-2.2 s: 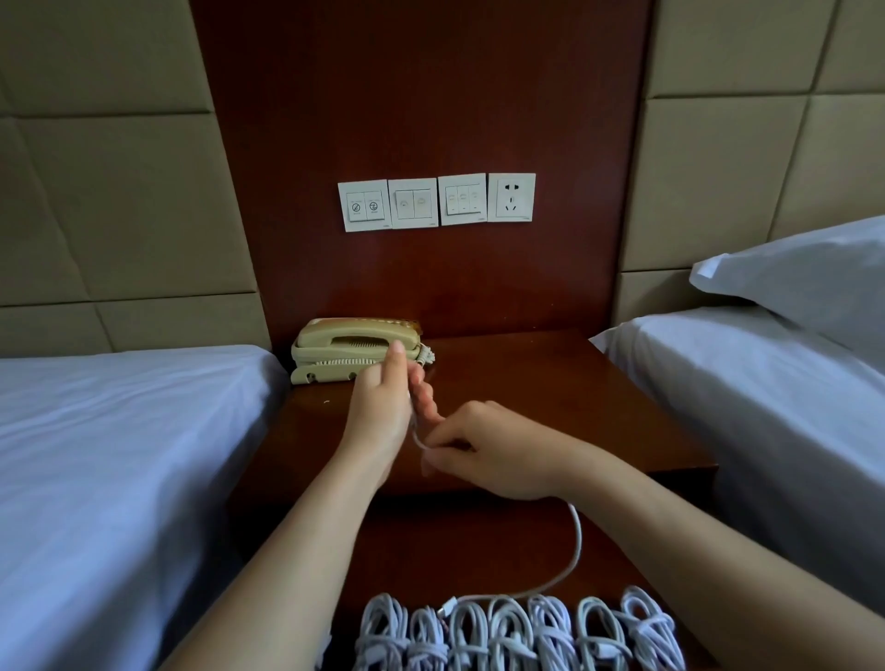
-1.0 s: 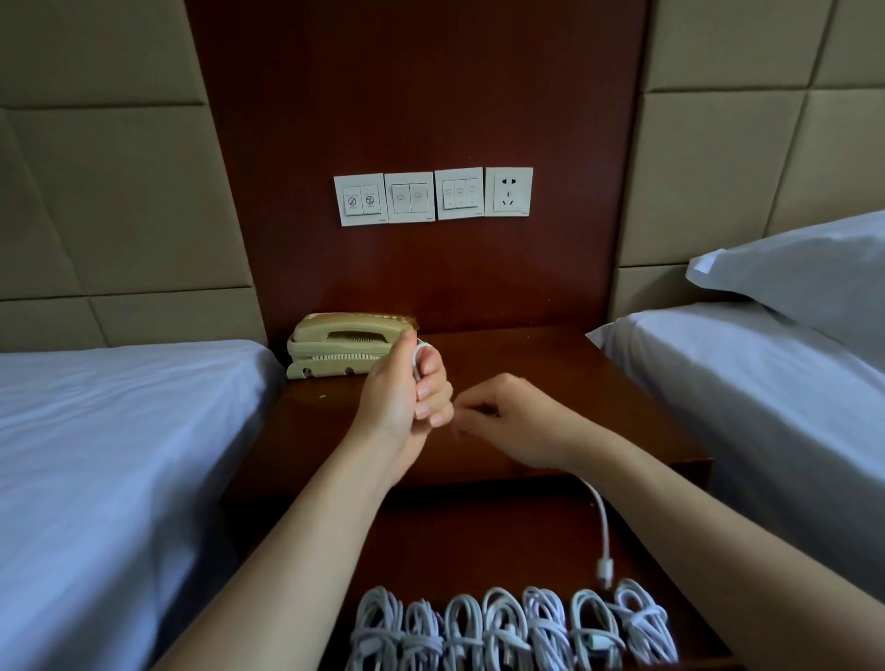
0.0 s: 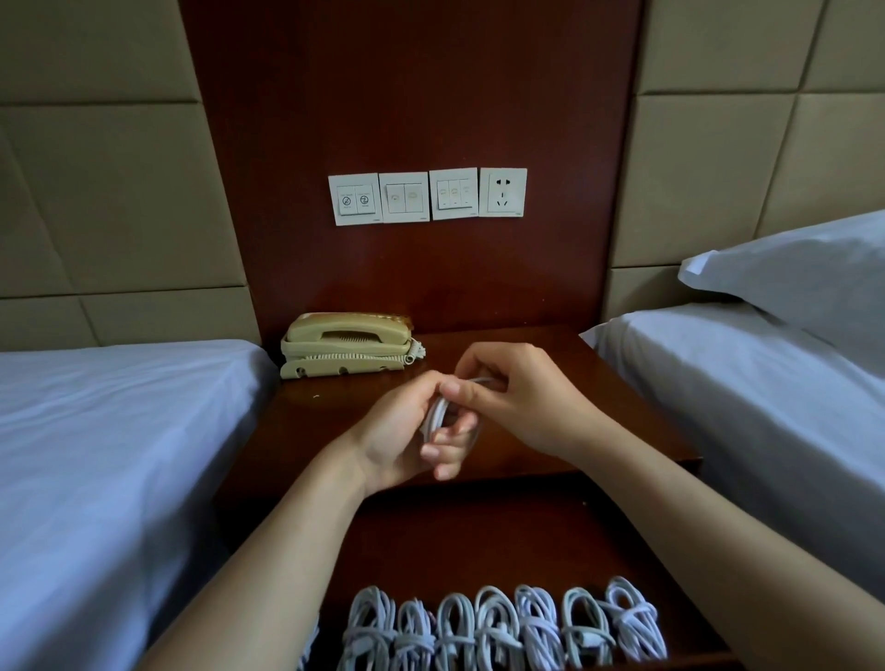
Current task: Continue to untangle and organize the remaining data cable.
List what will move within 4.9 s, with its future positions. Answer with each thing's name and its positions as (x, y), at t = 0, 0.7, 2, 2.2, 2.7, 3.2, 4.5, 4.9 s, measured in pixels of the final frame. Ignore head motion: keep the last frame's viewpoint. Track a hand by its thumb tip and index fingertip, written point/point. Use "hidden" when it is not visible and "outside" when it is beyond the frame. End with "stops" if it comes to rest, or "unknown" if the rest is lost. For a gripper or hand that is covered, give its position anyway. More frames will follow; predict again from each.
white data cable: (441, 412) (459, 432) (450, 389) (460, 388) (422, 383) (463, 428) (435, 378) (446, 376)
left hand: (468, 382)/(461, 431) (477, 373)/(493, 418) (425, 332)/(414, 390) (439, 331)/(436, 385) (393, 333)/(387, 386) (462, 363)/(446, 413) (405, 338)/(412, 392) (419, 337)/(431, 390)
right hand: (439, 384)/(457, 395) (455, 374)/(470, 400) (480, 338)/(487, 377) (481, 350)/(487, 385) (411, 417)/(430, 440) (452, 391)/(491, 412) (445, 378)/(454, 382) (469, 358)/(460, 392)

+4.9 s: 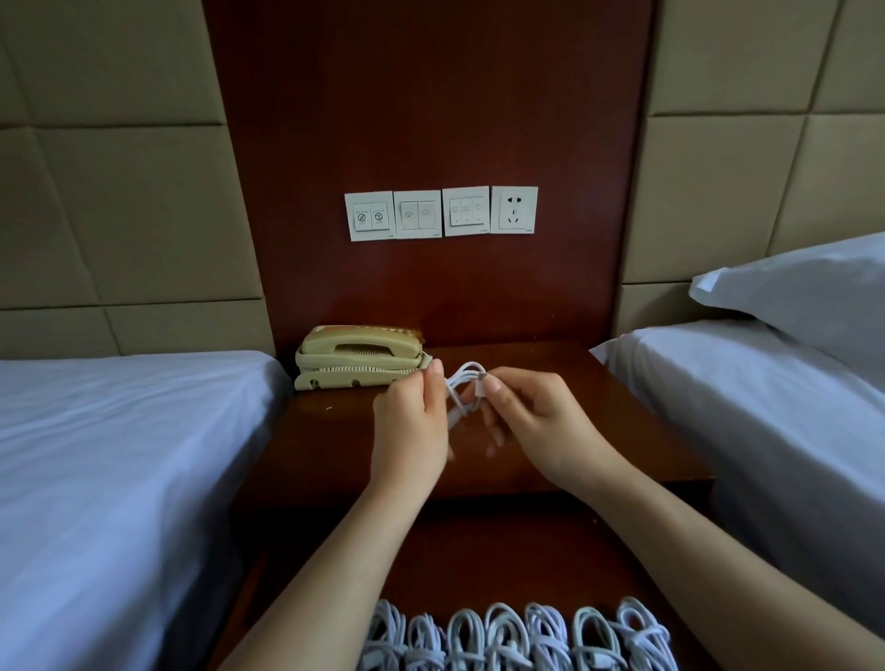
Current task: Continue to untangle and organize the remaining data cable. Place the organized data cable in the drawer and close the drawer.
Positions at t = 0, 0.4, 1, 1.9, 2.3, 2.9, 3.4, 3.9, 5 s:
white data cable: (459, 392) (459, 388) (466, 401) (467, 384) (464, 386) (470, 381) (531, 456) (635, 536) (685, 626)
left hand: (433, 353)/(444, 406) (430, 363)/(450, 395) (442, 370)/(467, 393) (442, 374)/(473, 384) (436, 377)/(470, 380) (446, 364)/(472, 372) (519, 428)/(530, 455) (634, 549)/(631, 482) (657, 617)/(656, 591)
right hand: (482, 374)/(473, 408) (468, 386)/(460, 409) (471, 389)/(478, 404) (467, 385)/(476, 402) (469, 386)/(479, 392) (478, 378)/(484, 372) (533, 416)/(528, 417) (618, 488)/(618, 495) (672, 589)/(672, 597)

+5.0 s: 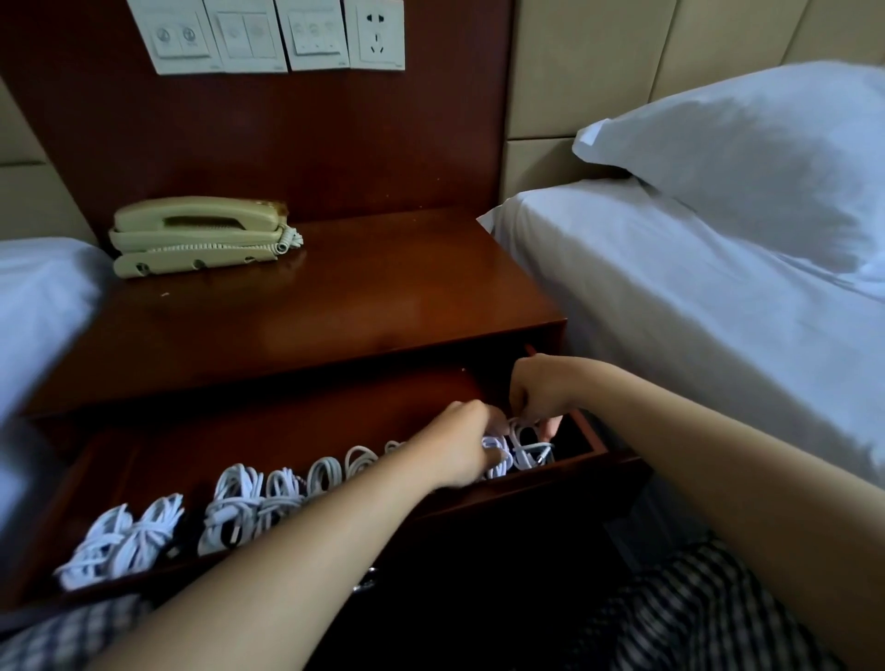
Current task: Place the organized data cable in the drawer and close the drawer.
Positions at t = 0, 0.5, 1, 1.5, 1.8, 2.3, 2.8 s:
wooden nightstand drawer: (332, 457) (332, 457) (348, 505) (345, 444) (341, 409) (343, 399) (343, 399)
left hand: (505, 441)/(508, 421) (481, 420)/(465, 415) (304, 558)/(283, 509) (310, 454)/(266, 395) (302, 419)/(262, 365) (312, 432)/(261, 360) (299, 403)/(277, 360)
right hand: (522, 418)/(523, 425) (497, 402)/(495, 408) (427, 546)/(425, 483) (397, 445)/(414, 374) (387, 394)/(404, 324) (397, 399)/(406, 333) (386, 376)/(398, 323)

